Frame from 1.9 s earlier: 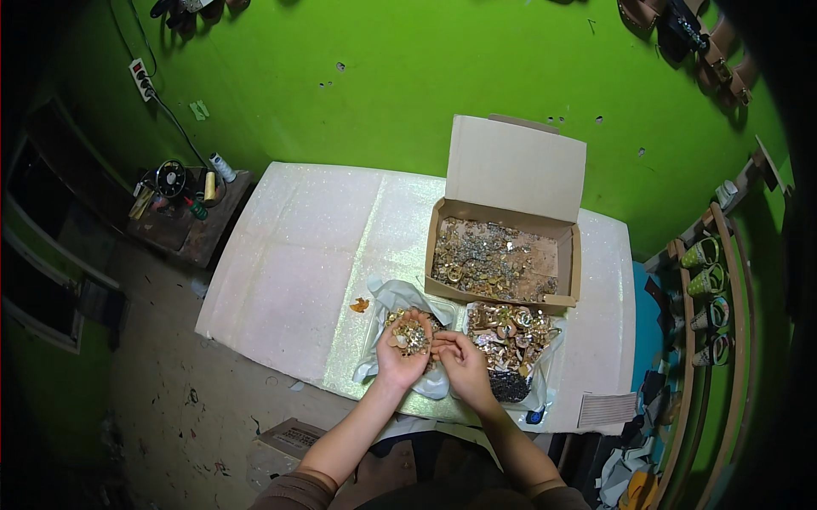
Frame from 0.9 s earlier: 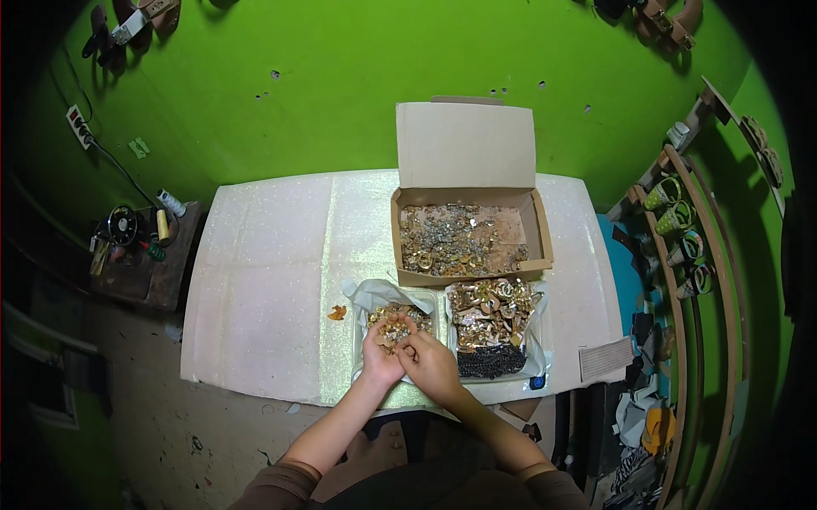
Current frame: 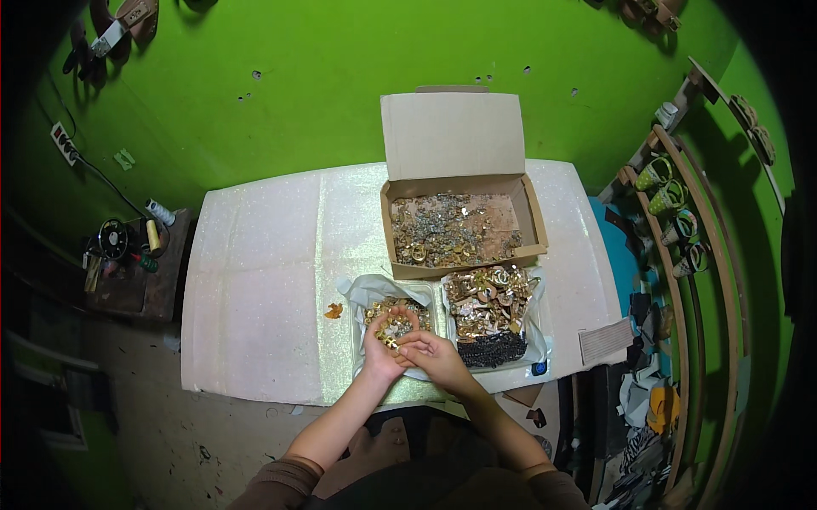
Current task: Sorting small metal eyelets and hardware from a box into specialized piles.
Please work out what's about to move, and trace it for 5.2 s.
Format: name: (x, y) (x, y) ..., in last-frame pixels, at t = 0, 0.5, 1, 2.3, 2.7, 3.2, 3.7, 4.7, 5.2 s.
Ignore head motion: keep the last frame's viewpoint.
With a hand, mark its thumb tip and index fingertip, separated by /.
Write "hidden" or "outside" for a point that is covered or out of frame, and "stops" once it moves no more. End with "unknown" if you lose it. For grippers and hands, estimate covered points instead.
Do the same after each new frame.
handful of small metal hardware: (396, 328) (393, 329) (395, 328) (391, 335) (393, 334) (364, 317) (376, 324) (387, 331) (385, 326)
small gold buckle: (391, 344) (465, 319) (486, 310) hidden hidden hidden hidden hidden hidden
flat rose-gold metal ornament: hidden hidden hidden (395, 329) (404, 328) (435, 321) hidden hidden hidden
left hand: (385, 312)/(394, 312) (386, 313)/(390, 311) (387, 312)/(391, 310) (384, 315)/(394, 309) (384, 313)/(393, 307) (353, 301)/(356, 291) (365, 307)/(370, 298) (374, 310)/(391, 292) (376, 310)/(393, 291)
right hand: (405, 349)/(399, 343) (470, 323)/(466, 316) (490, 317)/(488, 311) (407, 331)/(410, 327) (414, 333)/(416, 329) (442, 324)/(441, 324) (419, 321)/(418, 313) (407, 323)/(394, 313) (411, 337)/(393, 327)

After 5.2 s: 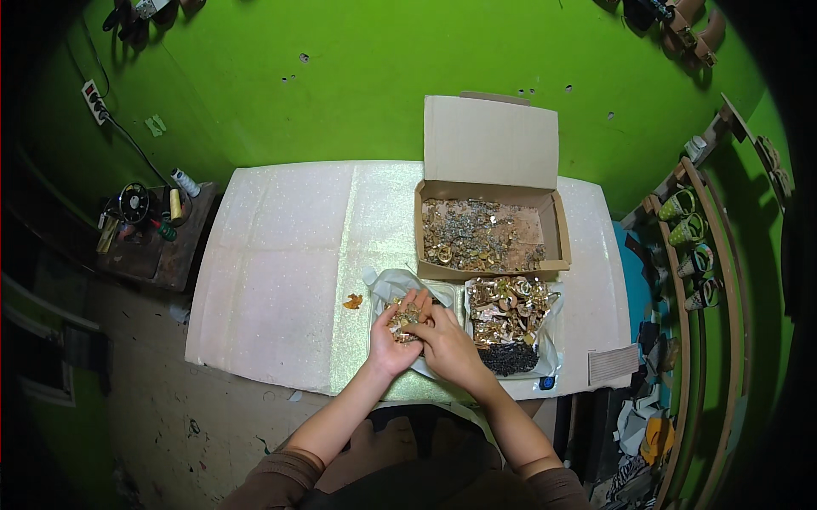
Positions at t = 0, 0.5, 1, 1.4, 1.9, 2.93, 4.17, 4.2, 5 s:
right hand: (430, 336)/(413, 324) (430, 344)/(419, 322) (429, 342)/(415, 326) (446, 332)/(434, 317) (452, 334)/(441, 324) (451, 340)/(445, 333) (450, 343)/(443, 336) stops

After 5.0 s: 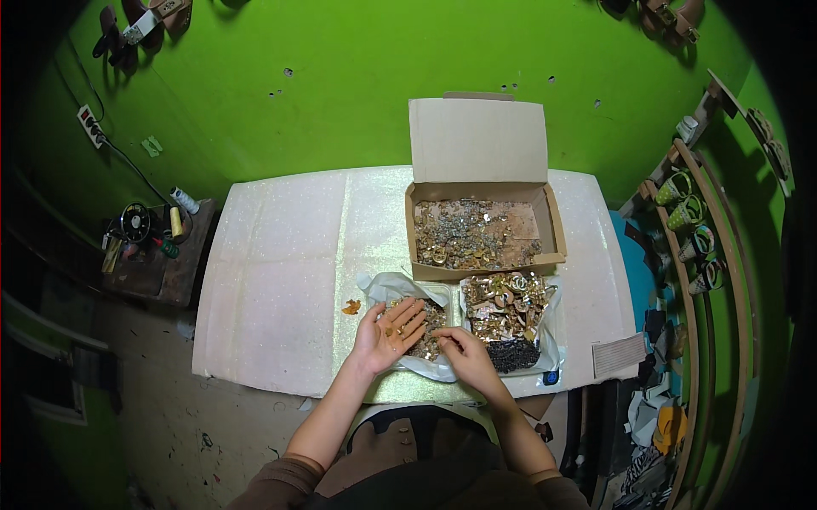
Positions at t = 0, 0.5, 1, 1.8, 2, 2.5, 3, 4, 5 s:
left hand: (385, 303)/(413, 298) (367, 290)/(399, 285) (355, 298)/(397, 282) (389, 296)/(428, 280) (404, 291)/(437, 274) (433, 233)/(444, 237) (428, 204)/(438, 211) (429, 207)/(441, 215) (419, 216)/(431, 221)
right hand: (443, 341)/(435, 335) (437, 341)/(429, 334) (439, 340)/(437, 313) (528, 311)/(499, 300) (532, 305)/(504, 297) (540, 239)/(530, 232) (466, 274)/(451, 244) (463, 283)/(448, 254) (460, 282)/(446, 262)

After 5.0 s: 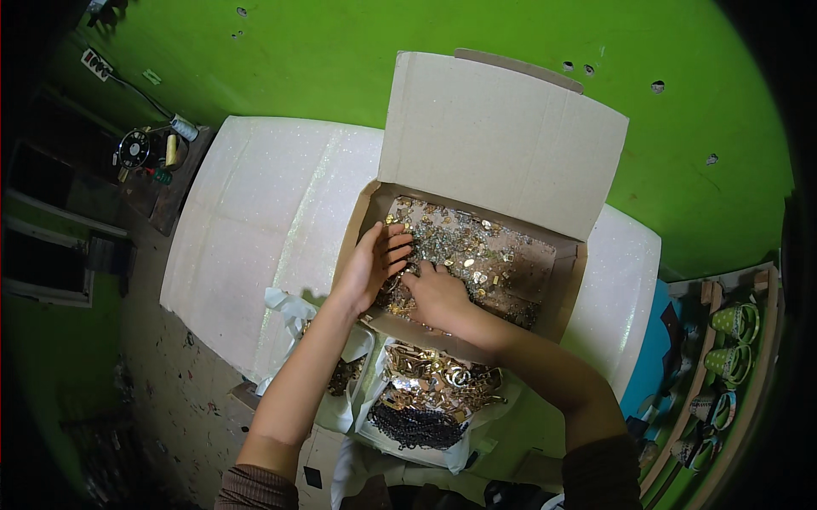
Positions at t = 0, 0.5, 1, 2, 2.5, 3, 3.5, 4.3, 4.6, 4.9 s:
handful of mixed buckles and eyelets: hidden (412, 292) (432, 266) (383, 261) (384, 264) (386, 264) (395, 267) (408, 272) (431, 280) (438, 295)
small shiny metal clasp: hidden hidden hidden (416, 272) (414, 274) (417, 273) (426, 275) (440, 279) hidden hidden
left hand: (381, 223)/(405, 228) (375, 226)/(398, 229) (404, 244)/(434, 249) (369, 240)/(382, 234) stops
right hand: (416, 314)/(411, 283) (421, 309)/(414, 285) (435, 284)/(428, 262) (455, 314)/(427, 294) (454, 328)/(423, 313) (456, 323)/(424, 311) (456, 322)/(431, 310) (468, 280)/(463, 271) (438, 291)/(431, 282) (451, 295)/(433, 290)

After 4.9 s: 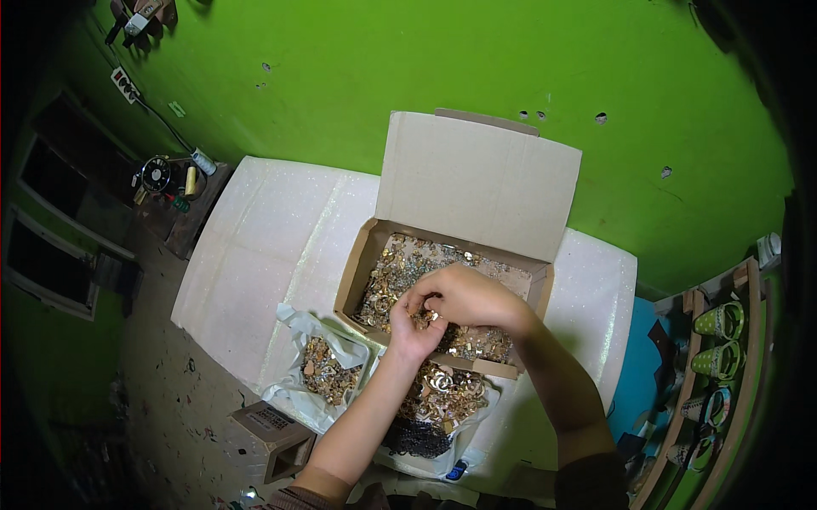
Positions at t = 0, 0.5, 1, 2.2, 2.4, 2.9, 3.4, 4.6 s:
handful of mixed buckles and eyelets: (425, 315) (426, 298) (379, 328) (330, 375) (329, 372) (333, 377) (331, 377) (322, 375)
small shiny metal clasp: hidden hidden hidden hidden (315, 385) (370, 395) hidden hidden
left hand: (410, 289)/(426, 283) (417, 282)/(430, 272) (368, 312)/(381, 303) (326, 355)/(337, 357) (325, 354)/(335, 356) (329, 358)/(339, 359) (329, 359)/(339, 362) (320, 355)/(331, 351)
right hand: (432, 308)/(418, 305) (507, 332)/(496, 314) (429, 408)/(423, 393) (323, 397)/(323, 391) (321, 399)/(319, 394) (381, 401)/(385, 392) (417, 408)/(419, 402) (329, 387)/(333, 379)

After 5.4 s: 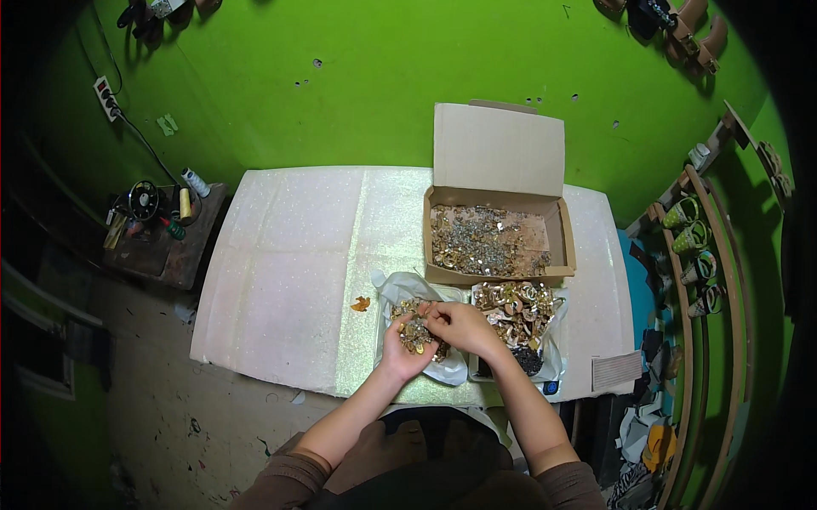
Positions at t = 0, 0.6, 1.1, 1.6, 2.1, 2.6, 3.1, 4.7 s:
right hand: (430, 325)/(435, 323) (434, 321)/(434, 323) (432, 328)/(431, 328) (428, 343)/(429, 336) (428, 348)/(426, 341) (424, 348)/(425, 341) (419, 351)/(421, 343) (421, 327)/(419, 311)

